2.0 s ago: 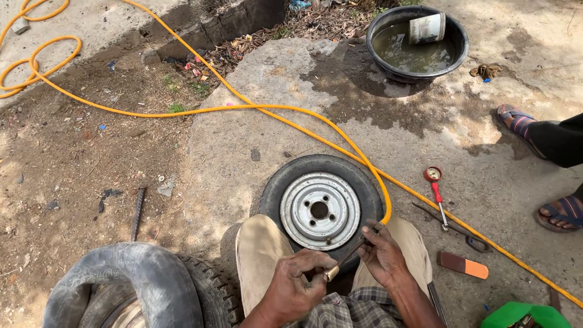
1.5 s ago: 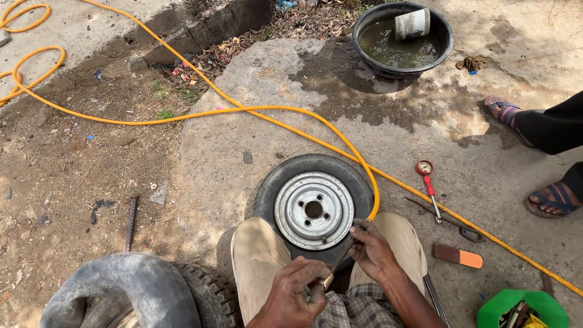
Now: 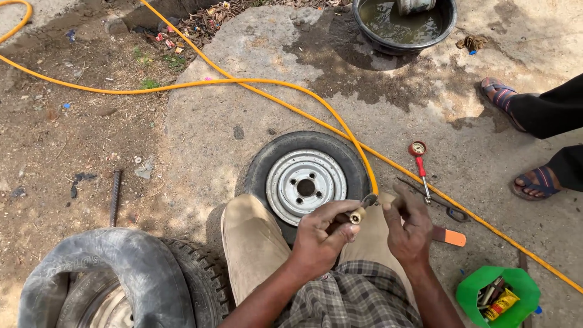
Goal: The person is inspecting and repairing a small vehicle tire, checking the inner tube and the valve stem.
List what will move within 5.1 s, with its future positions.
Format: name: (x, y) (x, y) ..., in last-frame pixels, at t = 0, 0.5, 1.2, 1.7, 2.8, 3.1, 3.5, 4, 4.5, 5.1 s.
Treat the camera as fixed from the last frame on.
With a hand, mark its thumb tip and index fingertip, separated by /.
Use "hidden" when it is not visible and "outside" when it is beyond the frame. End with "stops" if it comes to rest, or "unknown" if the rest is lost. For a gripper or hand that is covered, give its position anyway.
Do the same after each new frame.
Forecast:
yellow air hose with metal inflator nozzle: (367, 201) (381, 189) (378, 192) (380, 189) (368, 196) (370, 186) (382, 196) (354, 165) (359, 185) (356, 180)
left hand: (357, 228)/(360, 206) (411, 212)/(417, 189) (447, 204)/(457, 174) (452, 204)/(462, 172) (437, 188)/(443, 167) (433, 198)/(435, 171) (349, 283)/(363, 252) (299, 227)/(297, 215) (315, 240)/(304, 227) (323, 239)/(306, 224)
right hand: (386, 205)/(397, 187) (424, 211)/(421, 204) (466, 203)/(455, 191) (470, 205)/(461, 191) (527, 181)/(525, 174) (409, 203)/(391, 209) (393, 176)/(381, 175) (394, 106)/(378, 128) (378, 140)/(371, 152) (378, 137)/(370, 150)

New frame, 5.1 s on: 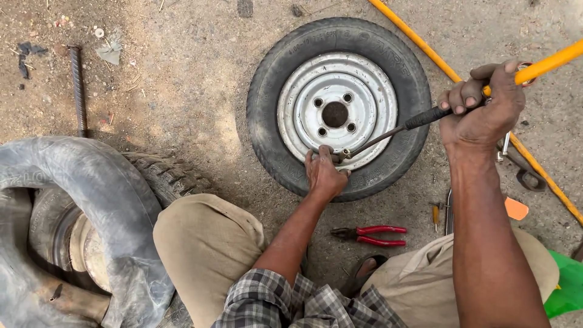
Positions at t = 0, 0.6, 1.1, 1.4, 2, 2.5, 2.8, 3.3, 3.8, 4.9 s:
yellow air hose with metal inflator nozzle: (424, 118) (393, 134) (401, 138) (410, 146) (407, 146) (401, 148) stops
left hand: (348, 172)/(330, 149) (344, 175)/(338, 158) (351, 175)/(340, 157) (351, 173)/(340, 157) stops
right hand: (516, 69)/(479, 83) (429, 80)/(425, 92) (441, 91)/(442, 111) (458, 109)/(457, 131) (460, 109)/(456, 130) (448, 112)/(449, 130) (452, 109)/(452, 126) (445, 114)/(445, 133) stops

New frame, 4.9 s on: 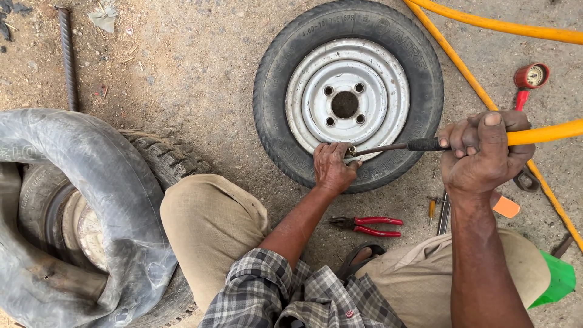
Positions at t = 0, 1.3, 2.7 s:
right hand: (492, 116)/(488, 137) (485, 116)/(481, 140) (478, 124)/(476, 143)

